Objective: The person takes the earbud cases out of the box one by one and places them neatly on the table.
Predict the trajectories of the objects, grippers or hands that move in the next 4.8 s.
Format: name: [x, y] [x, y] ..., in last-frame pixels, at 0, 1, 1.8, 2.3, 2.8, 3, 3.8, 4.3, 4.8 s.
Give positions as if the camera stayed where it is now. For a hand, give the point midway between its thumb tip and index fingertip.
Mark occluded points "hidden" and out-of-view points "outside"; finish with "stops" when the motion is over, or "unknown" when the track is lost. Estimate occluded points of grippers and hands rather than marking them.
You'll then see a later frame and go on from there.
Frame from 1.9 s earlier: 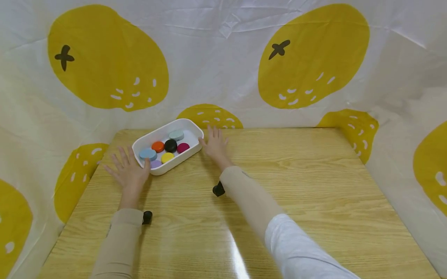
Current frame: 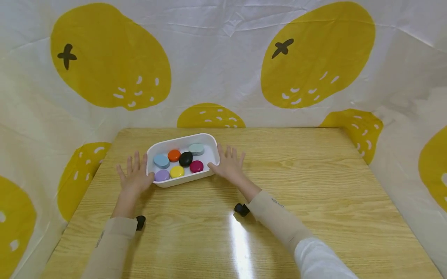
white plastic box: [183, 160] [185, 163] [197, 184] [202, 191] [204, 194] stops
pale mint earbud case: [196, 149] [201, 154] [214, 173] [219, 180] stops
black earbud case: [186, 159] [189, 163] [200, 182] [205, 190] stops
magenta earbud case: [196, 167] [199, 172] [209, 195] [215, 203] stops
yellow earbud case: [177, 172] [178, 175] [188, 196] [192, 204] [194, 206] stops
orange earbud case: [174, 155] [179, 157] [190, 174] [194, 181] stops
light blue earbud case: [161, 160] [165, 161] [175, 177] [179, 184] stops
left hand: [145, 164] [147, 162] [157, 179] [161, 186] stops
right hand: [213, 153] [221, 153] [234, 176] [241, 185] unknown

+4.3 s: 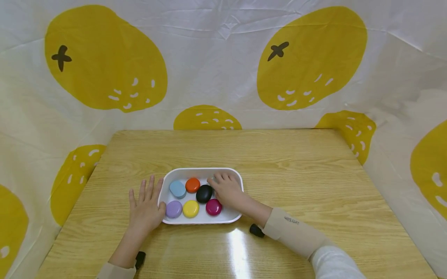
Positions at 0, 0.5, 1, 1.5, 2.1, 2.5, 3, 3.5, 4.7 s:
pale mint earbud case: [217, 183] [216, 183] [217, 176] [247, 163] [255, 168] stops
right hand: [210, 187] [211, 188] [215, 179] [243, 165] [251, 171] [251, 170] [230, 167] [201, 196] [196, 199]

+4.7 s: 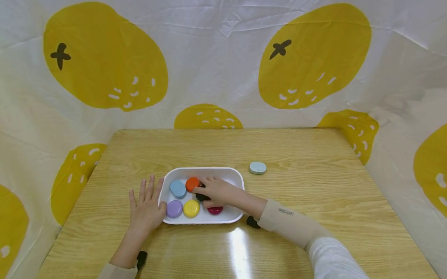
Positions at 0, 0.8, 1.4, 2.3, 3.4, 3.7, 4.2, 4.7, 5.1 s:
black earbud case: [203, 193] [260, 164] [276, 167] stops
magenta earbud case: [215, 208] [215, 208] [215, 208] [215, 208] [215, 207] [215, 207] [218, 195] [261, 160] [289, 158]
right hand: [196, 199] [254, 166] [271, 168] [267, 163] [211, 210] [210, 214] [213, 202] [255, 164] [285, 159]

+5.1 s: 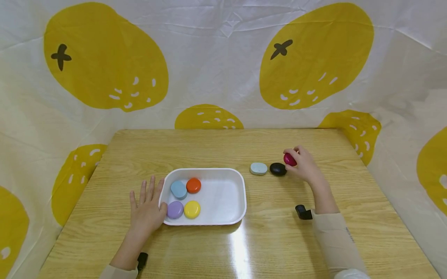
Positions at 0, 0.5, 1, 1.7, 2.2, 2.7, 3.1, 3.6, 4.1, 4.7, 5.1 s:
magenta earbud case: [291, 159] [294, 167] stops
yellow earbud case: [192, 209] [192, 209] [192, 209] [192, 209] [192, 209] [192, 209] [190, 209] [190, 209] [213, 185] [277, 164] [308, 166]
right hand: [286, 159] [290, 168] [291, 170] [265, 159] [214, 187] [192, 214] [188, 219] [188, 217] [209, 193] [272, 167] [306, 167]

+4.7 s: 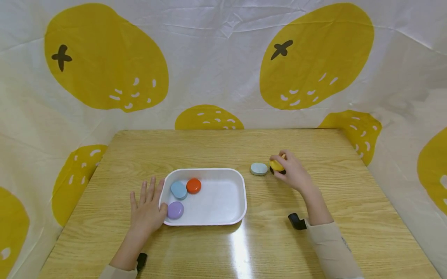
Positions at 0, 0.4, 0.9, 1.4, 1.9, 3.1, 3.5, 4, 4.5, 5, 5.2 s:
yellow earbud case: [277, 164] [309, 167] [313, 171] stops
orange earbud case: [193, 185] [193, 185] [193, 185] [193, 185] [193, 185] [193, 185] [190, 189] [191, 190] [191, 191] [206, 170] [226, 164]
right hand: [273, 167] [306, 167] [311, 171] [310, 167] [269, 150] [183, 184] [185, 190] [186, 188] [189, 190] [204, 173] [225, 168]

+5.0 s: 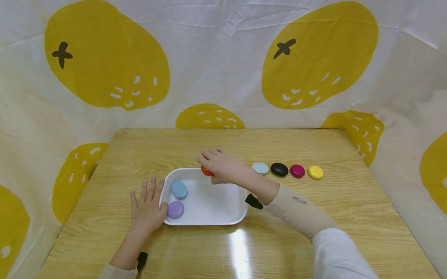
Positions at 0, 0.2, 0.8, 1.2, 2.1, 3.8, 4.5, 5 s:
orange earbud case: [207, 170] [228, 164] [262, 180] [260, 187] stops
light blue earbud case: [180, 189] [180, 189] [180, 189] [180, 189] [180, 189] [179, 190] [185, 184] [227, 155]
right hand: [205, 172] [226, 168] [259, 183] [258, 189] [242, 168] [175, 197] [180, 189] [221, 159]

